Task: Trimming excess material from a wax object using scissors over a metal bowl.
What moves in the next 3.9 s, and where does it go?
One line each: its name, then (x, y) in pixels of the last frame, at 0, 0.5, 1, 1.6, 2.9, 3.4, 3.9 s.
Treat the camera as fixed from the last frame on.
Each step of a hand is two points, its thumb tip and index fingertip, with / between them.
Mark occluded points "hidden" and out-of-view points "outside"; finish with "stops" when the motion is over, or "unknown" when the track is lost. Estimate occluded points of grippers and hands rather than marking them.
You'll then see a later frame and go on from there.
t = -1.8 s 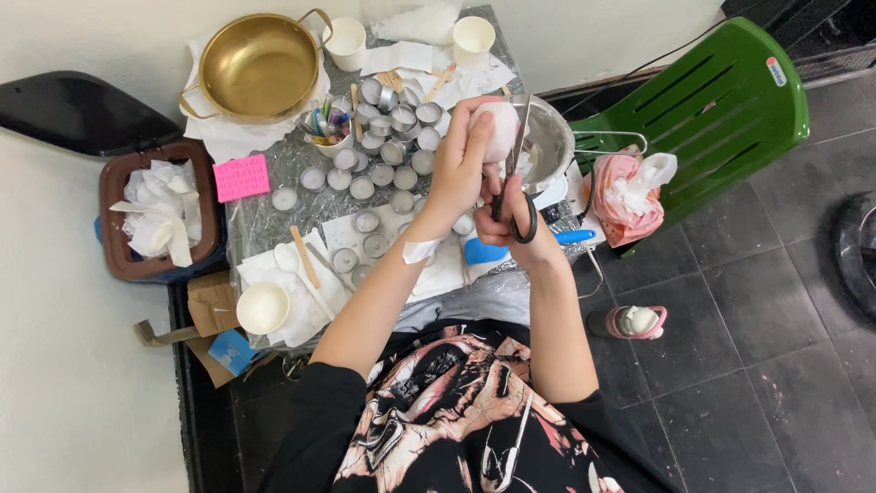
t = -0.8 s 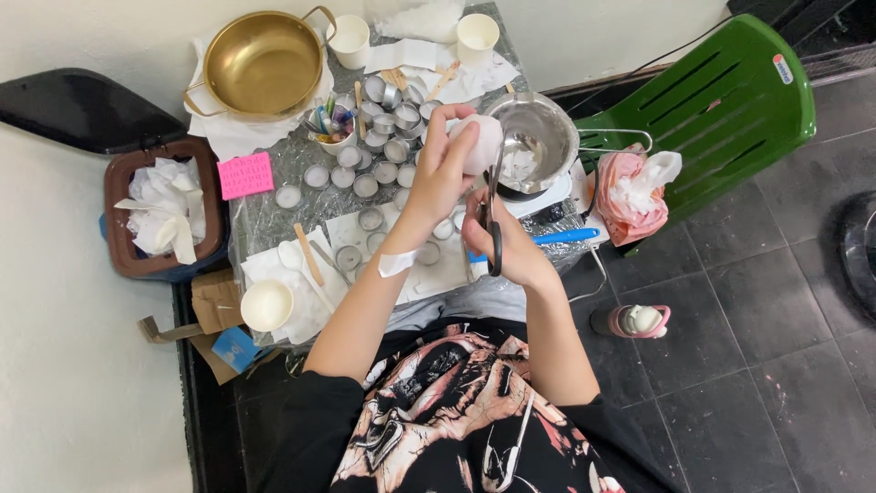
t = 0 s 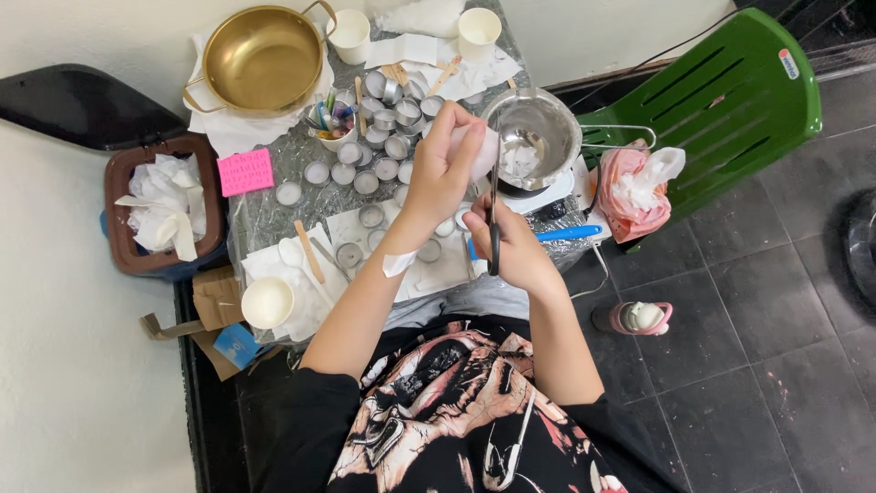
white wax lump: (480, 148) (497, 143) (497, 143) (475, 131) (473, 178) (469, 163) (483, 157)
black-handled scissors: (494, 199) (507, 194) (515, 196) (535, 196) (596, 145) (629, 138) (503, 210)
left hand: (479, 129)/(476, 131) (493, 120)/(490, 124) (495, 125)/(497, 123) (459, 108)/(471, 108) (468, 143)/(503, 168) (461, 151)/(475, 142) (479, 162)/(491, 144)
right hand: (465, 218)/(476, 225) (479, 212)/(488, 224) (507, 212)/(498, 231) (497, 210)/(498, 206) (547, 176)/(567, 162) (563, 143)/(589, 141) (471, 251)/(501, 211)

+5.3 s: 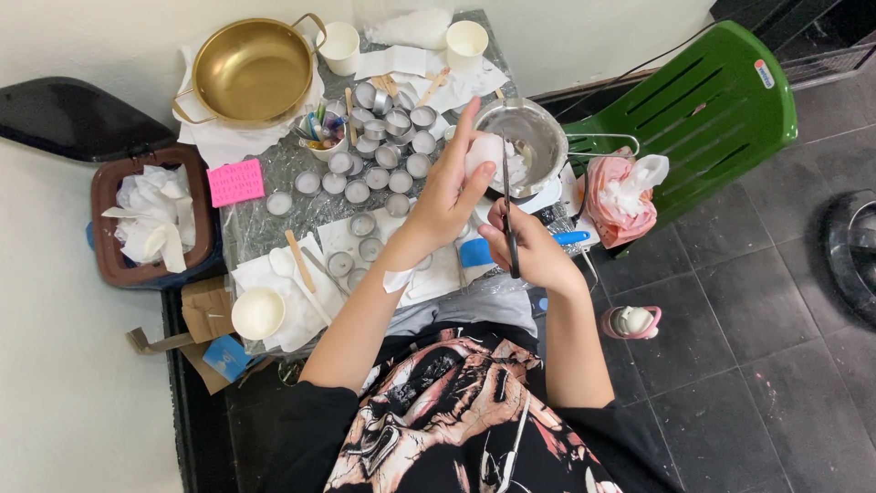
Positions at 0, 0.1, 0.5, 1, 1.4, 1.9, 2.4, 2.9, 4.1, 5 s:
white wax lump: (485, 156) (483, 155) (496, 150) (479, 130) (463, 145) (481, 157) (479, 152) (485, 140) (481, 150) (493, 135)
black-handled scissors: (506, 205) (506, 203) (510, 205) (514, 177) (529, 203) (505, 209) (499, 205) (502, 196) (502, 199) (505, 178)
left hand: (490, 167)/(476, 107) (493, 170)/(467, 100) (504, 173)/(487, 103) (483, 138)/(467, 88) (469, 149)/(462, 122) (478, 159)/(478, 140) (478, 153)/(476, 138) (482, 137)/(482, 125) (481, 146)/(480, 136) (481, 129)/(486, 116)
right hand: (481, 230)/(499, 233) (481, 228)/(497, 233) (487, 223)/(489, 234) (503, 190)/(496, 215) (500, 232)/(499, 218) (465, 250)/(486, 198) (467, 233)/(481, 216) (475, 224)/(487, 223) (474, 221)/(484, 227) (500, 184)/(479, 207)

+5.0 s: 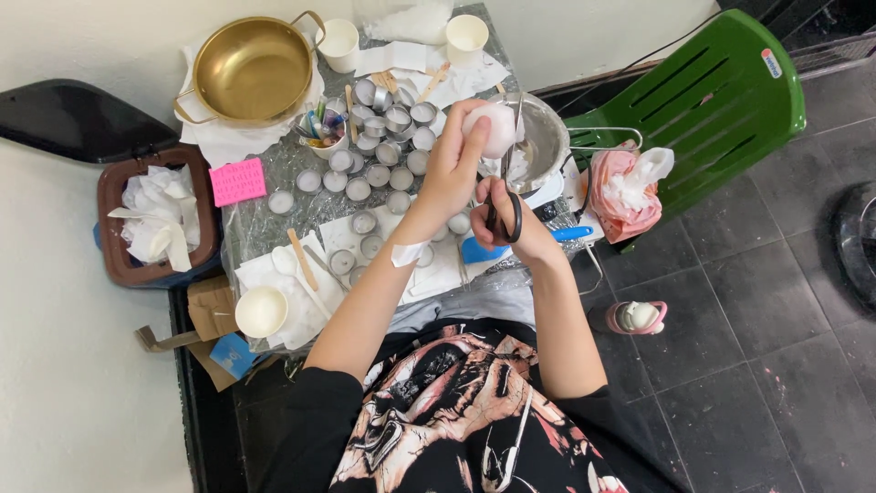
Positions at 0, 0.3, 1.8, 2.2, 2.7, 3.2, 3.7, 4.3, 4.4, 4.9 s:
white wax lump: (494, 129) (492, 129) (479, 130) (497, 140) (490, 124) (489, 145) (503, 161) (497, 149) (496, 155) (505, 155)
black-handled scissors: (506, 173) (507, 167) (493, 195) (501, 208) (504, 204) (514, 198) (517, 203) (508, 210) (513, 208) (515, 215)
left hand: (482, 123)/(487, 110) (483, 125)/(484, 108) (483, 136)/(472, 110) (507, 156)/(493, 116) (497, 144)/(479, 102) (482, 153)/(486, 122) (492, 185)/(488, 149) (482, 176)/(486, 145) (488, 178)/(486, 136) (505, 180)/(503, 128)
right hand: (501, 179)/(481, 203) (511, 168)/(469, 194) (481, 232)/(466, 199) (507, 245)/(465, 182) (509, 233)/(469, 187) (477, 243)/(486, 188) (471, 232)/(492, 181) (471, 251)/(478, 193) (470, 246)/(485, 189) (468, 242)/(506, 186)

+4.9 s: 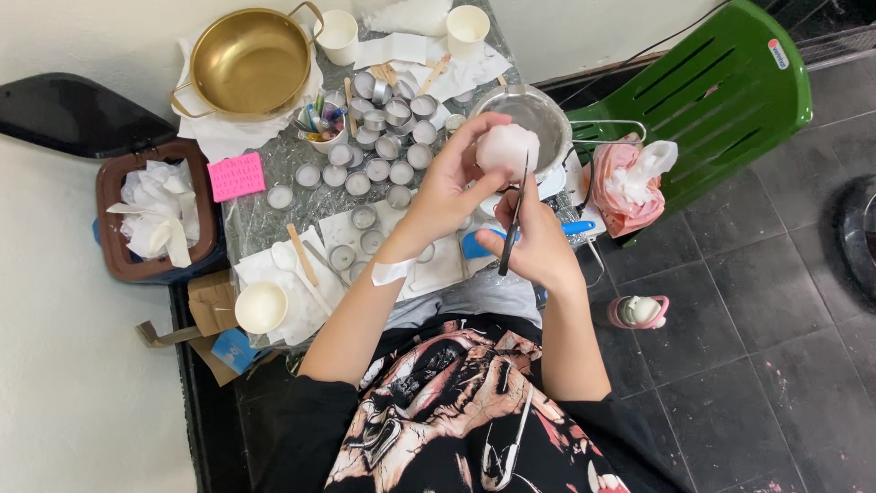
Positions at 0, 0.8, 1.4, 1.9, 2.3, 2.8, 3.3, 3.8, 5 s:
white wax lump: (508, 151) (505, 125) (507, 126) (506, 130) (484, 121) (491, 124) (471, 132) (483, 156) (483, 150)
black-handled scissors: (517, 211) (516, 194) (512, 193) (511, 197) (507, 193) (504, 193) (496, 207) stops
left hand: (507, 176)/(506, 123) (510, 142)/(504, 93) (509, 147)/(507, 100) (507, 151)/(501, 106) (483, 125)/(481, 108) (494, 131)/(482, 113) (454, 123)/(472, 116) (473, 140)/(488, 140) (472, 133)/(487, 127)
right hand: (470, 239)/(509, 182) (486, 205)/(495, 220) (487, 207)/(486, 221) (487, 215)/(484, 215) (507, 203)/(482, 216) (523, 196)/(480, 214) (510, 225)/(467, 223) (460, 231)/(483, 197) (465, 228)/(493, 202)

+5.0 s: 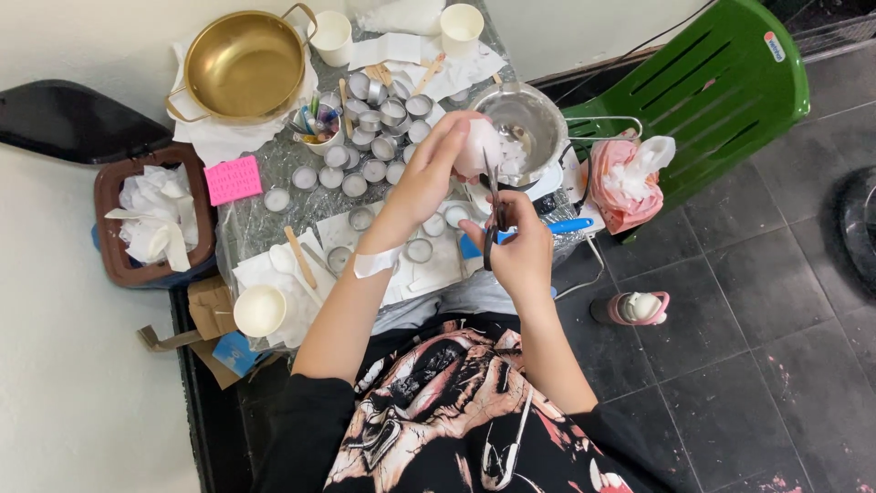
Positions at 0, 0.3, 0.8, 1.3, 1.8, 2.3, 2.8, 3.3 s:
white wax lump: (479, 148) (469, 149) (491, 145) (499, 150) (502, 141) (501, 126) (511, 126) (497, 119)
black-handled scissors: (493, 208) (487, 206) (491, 212) (495, 215) (506, 212) (511, 204) (516, 193) (517, 192)
left hand: (468, 130)/(483, 124) (460, 128)/(478, 129) (476, 123)/(492, 127) (496, 142)/(493, 121) (525, 156)/(510, 115) (512, 125)/(501, 106) (518, 147)/(517, 103) (498, 128)/(492, 96)
right hand: (462, 226)/(490, 200) (459, 233)/(506, 178) (456, 228)/(479, 226) (461, 230)/(472, 240) (471, 229)/(480, 242) (480, 213)/(497, 226) (496, 202)/(490, 219) (496, 207)/(494, 230)

